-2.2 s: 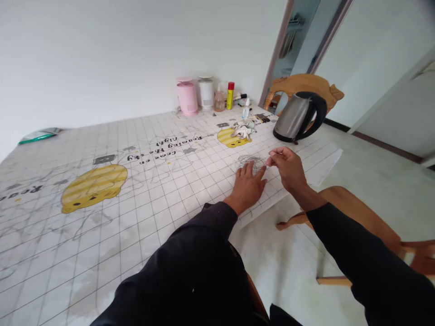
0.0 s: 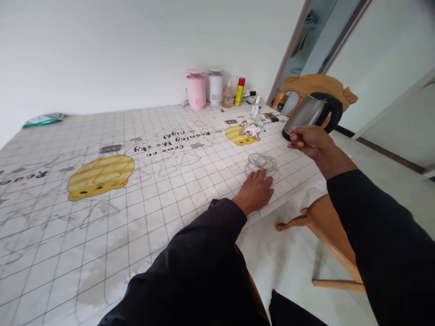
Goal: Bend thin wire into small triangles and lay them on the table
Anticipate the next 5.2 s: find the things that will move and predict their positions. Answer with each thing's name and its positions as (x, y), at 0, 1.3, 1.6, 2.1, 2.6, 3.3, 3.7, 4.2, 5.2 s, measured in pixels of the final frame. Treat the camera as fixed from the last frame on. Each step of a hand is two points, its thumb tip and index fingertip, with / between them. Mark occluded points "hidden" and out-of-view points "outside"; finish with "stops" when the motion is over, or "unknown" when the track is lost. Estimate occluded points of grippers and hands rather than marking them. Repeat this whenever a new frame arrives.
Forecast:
thin wire piece: hidden (141, 179) (147, 176) (145, 181) (146, 181) (146, 184) (150, 182) stops
left hand: (272, 190)/(271, 179) (126, 177)/(132, 177) (138, 180)/(134, 167) (136, 182)/(138, 184) (133, 180)/(135, 186) (136, 182)/(142, 187) (139, 184)/(149, 180) (147, 186)/(152, 188) (141, 194)/(138, 203)

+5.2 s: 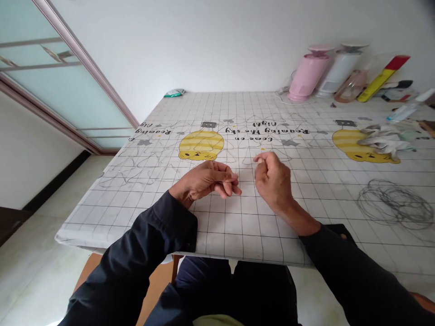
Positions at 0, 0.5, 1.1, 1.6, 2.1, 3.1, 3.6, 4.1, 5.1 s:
thin wire piece: (247, 168) (256, 165) (248, 163) (249, 162) (247, 161) (248, 174) (239, 170) (237, 173) (250, 173)
left hand: (241, 177)/(233, 183) (252, 167)/(249, 173) (237, 159)/(232, 168) (231, 152)/(232, 157) (232, 152)/(235, 155) (248, 176)/(248, 180) (239, 174)/(238, 180) (237, 173)/(236, 180) (243, 166)/(240, 163)
right hand: (264, 160)/(258, 162) (264, 157)/(262, 157) (257, 157)/(262, 168) (257, 159)/(262, 169) (253, 162)/(259, 171) (251, 160)/(249, 166) (250, 168)/(239, 166) (245, 181)/(230, 179) (256, 162)/(247, 171)

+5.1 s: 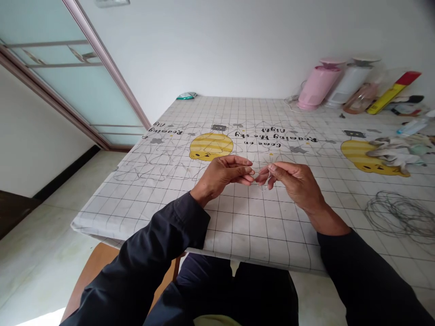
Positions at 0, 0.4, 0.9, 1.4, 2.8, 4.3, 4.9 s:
thin wire piece: (261, 176) (263, 175) (264, 173) (264, 182) (257, 170) (257, 167) (253, 170)
left hand: (254, 168)/(251, 166) (255, 166)/(255, 161) (255, 166)/(259, 163) (261, 185)/(258, 190) (255, 167)/(250, 168) (253, 163)/(254, 165) (248, 166)/(254, 167)
right hand: (268, 165)/(257, 174) (269, 165)/(262, 177) (273, 164)/(266, 176) (270, 171)/(271, 187) (268, 166)/(258, 172) (270, 164)/(259, 169) (264, 171)/(254, 177)

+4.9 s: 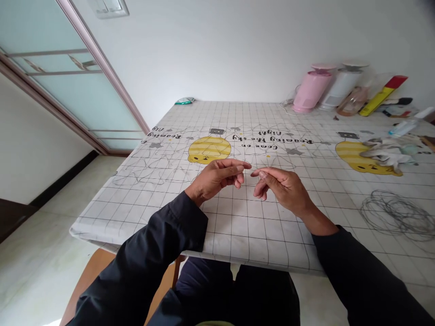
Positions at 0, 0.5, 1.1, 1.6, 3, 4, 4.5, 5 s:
thin wire piece: (251, 172) (250, 172) (252, 172) (254, 174) (252, 176) (228, 191) (237, 187) (232, 190)
left hand: (245, 168)/(251, 169) (246, 166)/(248, 168) (248, 169)/(248, 172) (246, 178)/(256, 176) (249, 179)/(248, 183) (212, 217)/(219, 209) (223, 217)/(225, 198) (253, 219)/(235, 183)
right hand: (261, 173)/(252, 179) (261, 170)/(252, 178) (264, 166)/(257, 174) (266, 165)/(258, 174) (261, 167)/(254, 175) (240, 180)/(239, 184) (250, 182)/(244, 181) (233, 195)/(226, 178)

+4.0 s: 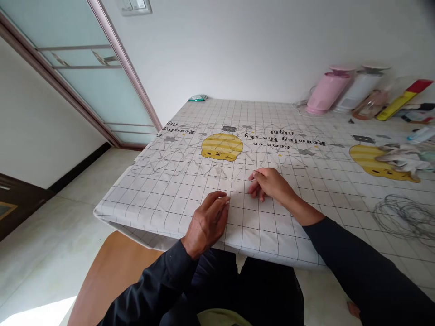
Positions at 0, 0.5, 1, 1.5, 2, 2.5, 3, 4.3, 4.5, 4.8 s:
thin wire piece: (241, 186) (249, 183) (244, 185) hidden hidden hidden hidden hidden hidden hidden
thin wire piece: hidden hidden hidden hidden hidden (405, 216) outside (418, 206) (414, 204) (433, 200)
left hand: (225, 208)/(233, 201) (236, 208)/(239, 191) (265, 213)/(247, 178) (258, 209)/(246, 182) (261, 213)/(268, 190) (293, 201)/(294, 198) (288, 202)/(291, 200) (318, 200)/(316, 197) (346, 208)/(345, 205) (333, 213)/(334, 210)
right hand: (252, 176)/(251, 180) (263, 178)/(256, 178) (245, 190)/(238, 173) (274, 172)/(260, 161) outside (405, 234)/(395, 235) outside outside outside outside

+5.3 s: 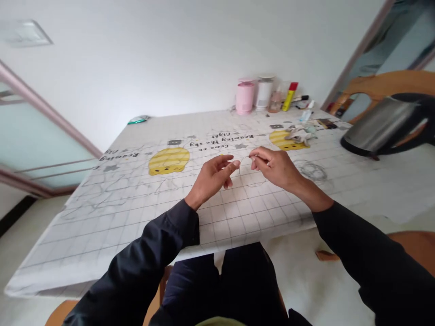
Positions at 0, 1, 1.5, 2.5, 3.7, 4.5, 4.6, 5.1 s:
thin wire piece: (246, 168) (210, 167) (212, 175) (211, 178) (210, 173) (209, 172) (209, 172) (214, 161)
left hand: (241, 163)/(238, 161) (203, 166)/(202, 159) (204, 169)/(206, 172) (205, 169)/(206, 170) (204, 171)/(210, 167) (199, 170)/(203, 171) (199, 171)/(202, 171) (203, 164)/(204, 173)
right hand: (252, 158)/(250, 160) (214, 158)/(211, 163) (213, 169)/(211, 169) (215, 167)/(212, 170) (215, 165)/(220, 174) (216, 165)/(222, 174) (216, 165)/(222, 174) (228, 153)/(233, 164)

